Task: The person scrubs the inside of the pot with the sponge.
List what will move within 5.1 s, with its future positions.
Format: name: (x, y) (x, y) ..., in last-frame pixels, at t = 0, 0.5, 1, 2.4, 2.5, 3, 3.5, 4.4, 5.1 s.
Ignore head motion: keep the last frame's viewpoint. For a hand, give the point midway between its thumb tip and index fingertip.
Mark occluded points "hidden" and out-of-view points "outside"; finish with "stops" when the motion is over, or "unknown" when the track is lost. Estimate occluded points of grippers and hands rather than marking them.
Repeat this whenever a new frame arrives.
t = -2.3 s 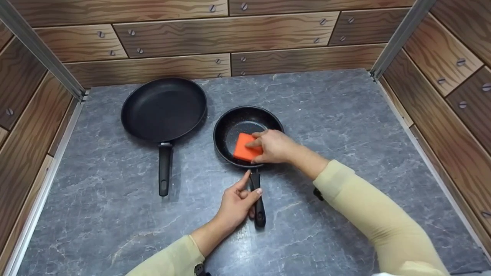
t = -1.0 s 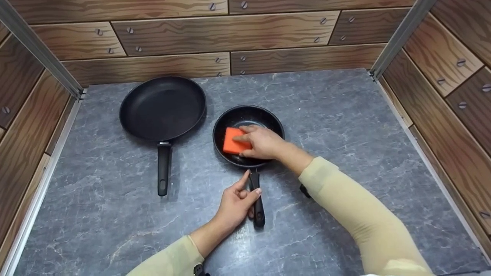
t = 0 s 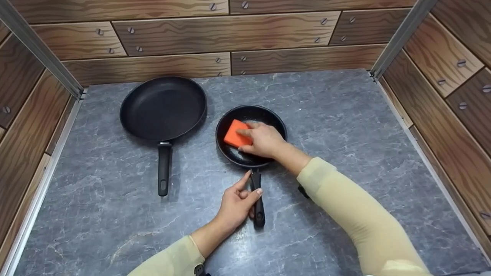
orange sponge: (238, 134) (245, 130) (250, 131) (248, 147) (247, 146) (260, 130) (287, 125) (310, 128) (311, 133)
right hand: (245, 143) (252, 140) (257, 140) (257, 155) (256, 155) (269, 141) (293, 134) (316, 136) (317, 141)

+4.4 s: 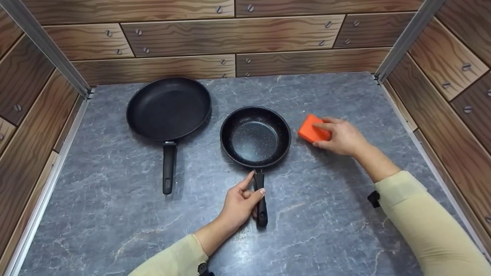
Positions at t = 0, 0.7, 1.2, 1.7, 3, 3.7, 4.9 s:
small black speckled frying pan: (255, 137) (255, 138) (255, 138) (255, 137) (255, 139) (255, 138) (260, 124)
orange sponge: (314, 130) (315, 135) (314, 135) (317, 139) stops
left hand: (266, 182) (267, 183) (267, 182) (267, 182) (264, 181) (247, 170) (257, 157)
right hand: (319, 138) (320, 143) (317, 141) (306, 145) (295, 158) (290, 170) (291, 155)

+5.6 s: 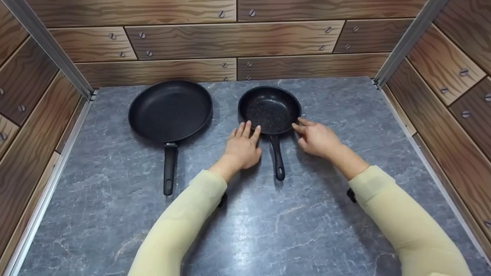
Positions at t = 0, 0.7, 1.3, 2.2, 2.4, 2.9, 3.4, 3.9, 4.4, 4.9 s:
small black speckled frying pan: (269, 110) (277, 101) (282, 97) stops
large black frying pan: (170, 113) (170, 113) (170, 113) (170, 113) (170, 113) (170, 113) (170, 113) (170, 113) (174, 115) (182, 118)
left hand: (268, 141) (276, 129) (282, 125) (246, 121) (220, 122) (176, 134) (161, 145) unknown
right hand: (303, 135) (308, 123) (313, 119) (290, 113) (272, 115) (232, 127) (209, 139) (206, 143) unknown

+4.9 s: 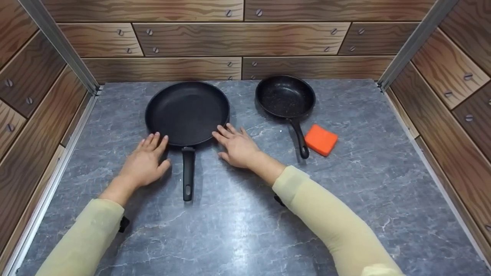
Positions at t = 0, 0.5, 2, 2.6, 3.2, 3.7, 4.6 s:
large black frying pan: (187, 115) (197, 119) (218, 134) stops
right hand: (223, 147) (234, 152) unknown

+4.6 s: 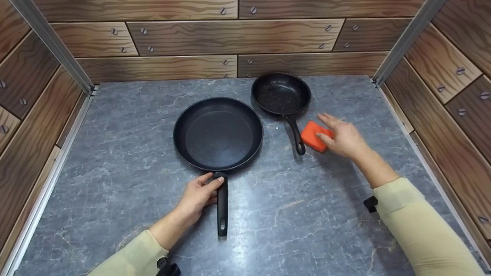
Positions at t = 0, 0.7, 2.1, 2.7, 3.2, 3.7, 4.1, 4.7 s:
orange sponge: (316, 136) (315, 135) (269, 119) (248, 139) (244, 145) (239, 150) (234, 154) (226, 157)
right hand: (323, 129) (321, 142) (279, 131) (256, 148) (251, 153) (246, 158) (241, 161) (235, 163)

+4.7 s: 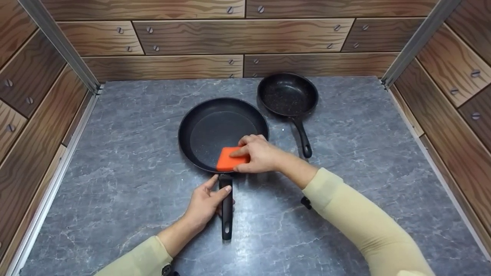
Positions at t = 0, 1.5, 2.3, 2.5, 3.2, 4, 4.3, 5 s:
orange sponge: (231, 159) (206, 158) (191, 147) (189, 143) (190, 135) (198, 122) (199, 121) (207, 115)
right hand: (240, 165) (217, 164) (201, 154) (199, 151) (197, 143) (204, 133) (205, 131) (213, 126)

